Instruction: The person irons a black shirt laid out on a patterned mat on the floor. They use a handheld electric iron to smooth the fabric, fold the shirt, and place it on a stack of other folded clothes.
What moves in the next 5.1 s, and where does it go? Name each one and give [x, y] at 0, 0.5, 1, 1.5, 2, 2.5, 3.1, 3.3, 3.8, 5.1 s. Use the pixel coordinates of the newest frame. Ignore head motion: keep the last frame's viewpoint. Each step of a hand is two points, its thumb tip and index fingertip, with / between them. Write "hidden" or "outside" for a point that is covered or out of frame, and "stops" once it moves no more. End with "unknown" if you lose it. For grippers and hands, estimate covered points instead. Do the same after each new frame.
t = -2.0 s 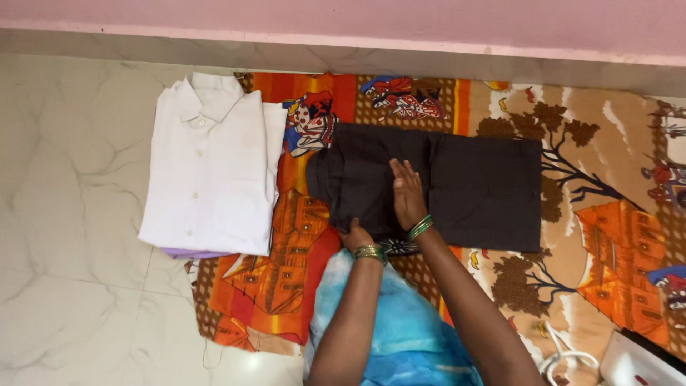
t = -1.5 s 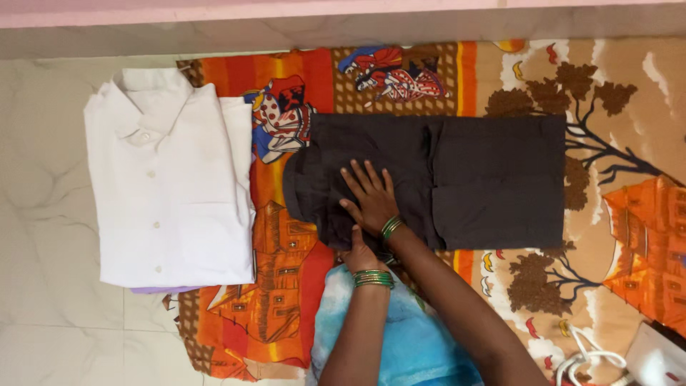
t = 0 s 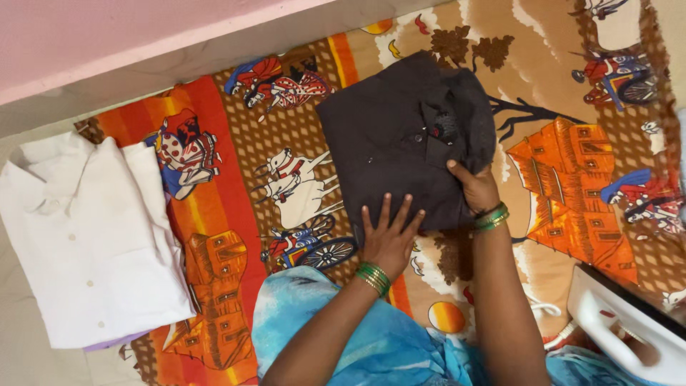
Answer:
black shirt: [405, 144] [402, 150] [401, 144] [401, 144] [401, 144] [401, 144] [401, 144] [401, 144] [403, 149] [404, 175]
left hand: [412, 238]/[418, 208] [393, 209]/[389, 177] [348, 182]/[338, 157] [360, 197]/[344, 166] [376, 213]/[338, 171] [373, 213]/[336, 173] [346, 177]/[328, 164] [330, 168]/[331, 163] [321, 163]/[334, 157] [331, 160]/[343, 171]
right hand: [446, 162]/[462, 140] [472, 166]/[498, 146] [350, 152]/[367, 121] [378, 176]/[386, 152] [330, 129]/[335, 102] [379, 95]/[397, 68] [359, 250]/[364, 221] [357, 241]/[368, 213] [343, 169]/[361, 140] [490, 212]/[476, 199]

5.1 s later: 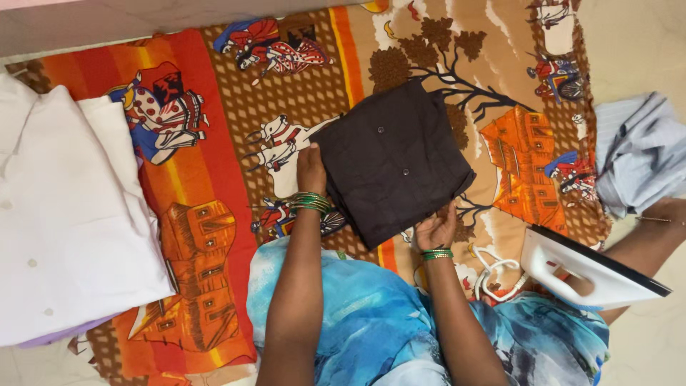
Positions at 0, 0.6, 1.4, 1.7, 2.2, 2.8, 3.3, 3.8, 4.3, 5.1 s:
black shirt: [390, 163] [387, 160] [382, 153] [382, 153] [382, 153] [404, 179] [402, 177] [401, 187] [398, 190] [388, 200]
left hand: [313, 143]/[320, 156] [325, 147]/[308, 147] [359, 166]/[342, 138] [369, 216]/[362, 155] [365, 220]/[357, 154] [370, 218]/[353, 176] [353, 224]/[337, 219] [354, 240]/[338, 237] [292, 286]/[274, 278] [273, 274]/[258, 267]
right hand: [454, 202]/[442, 191] [466, 178]/[483, 176] [433, 161]/[447, 139] [401, 125]/[418, 99] [415, 159]/[437, 136] [478, 189]/[480, 179] [465, 191]/[466, 186] [440, 205]/[439, 203] [419, 199]/[417, 184] [369, 296]/[363, 272]

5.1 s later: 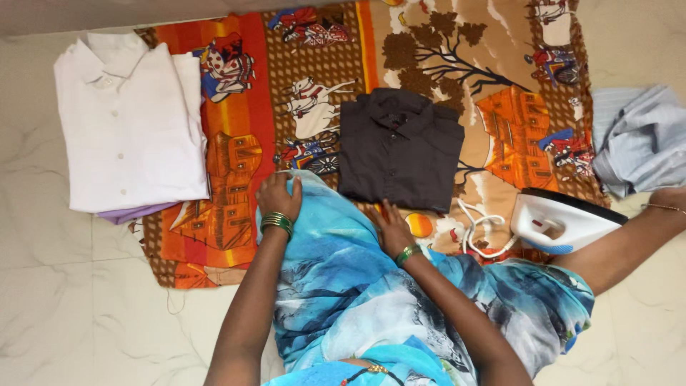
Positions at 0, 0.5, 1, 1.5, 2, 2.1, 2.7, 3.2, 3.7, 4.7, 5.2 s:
white and blue electric iron: [563, 222] [558, 220] [503, 165] [371, 167] [352, 132] [361, 137] [431, 164] [441, 190] [463, 145] [449, 141] [415, 206]
left hand: [298, 179]/[288, 176] [394, 213]/[394, 173] [378, 213]/[366, 178] [366, 213]/[354, 187] [366, 206]/[354, 189] [365, 208]/[353, 188] [365, 212]/[349, 190] [395, 200]/[394, 173] [408, 194]/[399, 170] [377, 212]/[377, 183] [348, 186]/[331, 176]
right hand: [379, 228]/[374, 202] [533, 235]/[556, 238] [492, 182]/[519, 168] [370, 183]/[379, 151] [351, 140]/[353, 108] [361, 149]/[363, 117] [428, 170]/[454, 146] [432, 196]/[457, 172] [455, 149]/[483, 128] [447, 145]/[471, 120] [423, 223]/[426, 193]

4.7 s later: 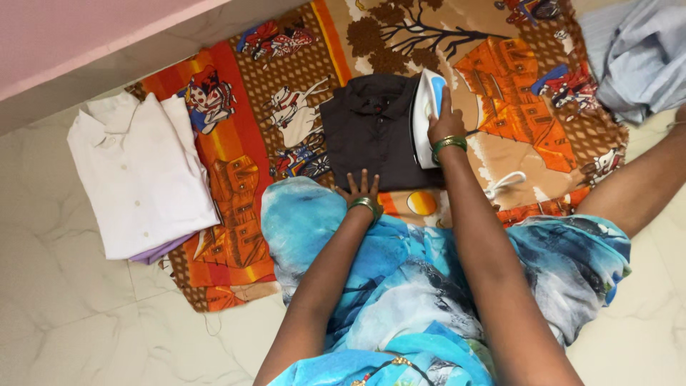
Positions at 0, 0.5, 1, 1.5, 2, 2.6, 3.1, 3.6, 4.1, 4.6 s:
white and blue electric iron: [432, 118] [401, 195] [336, 128] [358, 172] [380, 186] [422, 114] [419, 193] [428, 128] [435, 149] [438, 191]
left hand: [382, 206]/[377, 178] [350, 188]/[334, 182] [351, 189]/[335, 181] [351, 187]/[334, 178] [351, 189]/[334, 176] [343, 193]/[326, 177] [379, 202]/[369, 167] [387, 215]/[380, 169] stops
right hand: [432, 123]/[448, 90] [413, 209]/[407, 178] [340, 136]/[333, 105] [363, 185]/[356, 158] [384, 205]/[378, 174] [420, 119]/[439, 88] [422, 206]/[433, 177] [429, 134]/[446, 102] [437, 154]/[454, 125] [440, 201]/[449, 169]

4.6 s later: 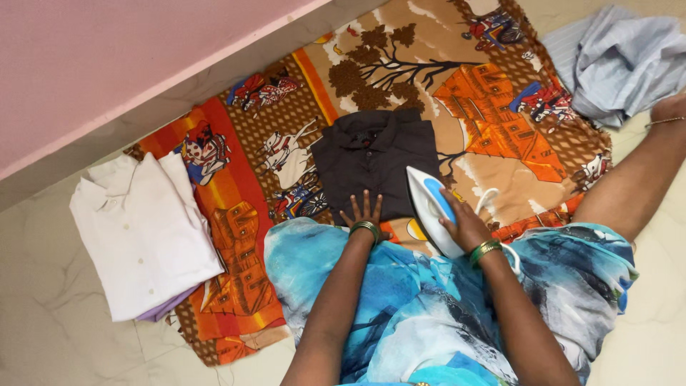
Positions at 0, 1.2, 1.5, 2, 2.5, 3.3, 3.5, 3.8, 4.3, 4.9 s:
white and blue electric iron: [435, 209] [343, 168] [365, 195] [367, 199] [437, 205] [422, 206] [418, 181] [415, 136] [408, 203] [411, 188]
left hand: [393, 239]/[380, 195] [349, 221]/[331, 216] [347, 217]/[331, 212] [339, 216]/[329, 214] [354, 212]/[335, 202] [387, 207]/[380, 181] [383, 199]/[373, 178] stops
right hand: [438, 218]/[442, 187] [344, 172]/[333, 149] [369, 204]/[356, 178] [367, 210]/[353, 188] [434, 228]/[436, 200] [417, 217]/[426, 187] [413, 189]/[425, 160] [412, 133]/[427, 103] [409, 212]/[418, 182] [409, 198]/[417, 167]

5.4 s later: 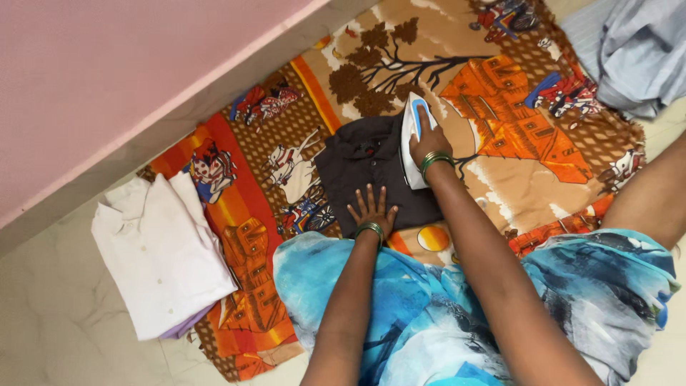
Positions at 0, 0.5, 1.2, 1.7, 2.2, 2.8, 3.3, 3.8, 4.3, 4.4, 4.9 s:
white and blue electric iron: [420, 139] [439, 221] [436, 201] [422, 133] [449, 222] [422, 132] [422, 167] [447, 193] [447, 130] [448, 123] [453, 213]
left hand: [397, 208]/[383, 186] [398, 208]/[385, 186] [399, 207]/[386, 185] [397, 207]/[383, 185] [402, 205]/[388, 184] [400, 205]/[387, 183] [403, 203]/[389, 182] [416, 204]/[404, 181] [420, 198]/[408, 175] stops
right hand: [414, 141]/[424, 107] [432, 234]/[436, 202] [432, 210]/[438, 176] [416, 133]/[426, 101] [441, 234]/[447, 202] [415, 134]/[426, 98] [418, 175]/[424, 143] [440, 199]/[449, 168] [437, 131]/[450, 96] [437, 117]/[453, 81] [448, 218]/[459, 186]

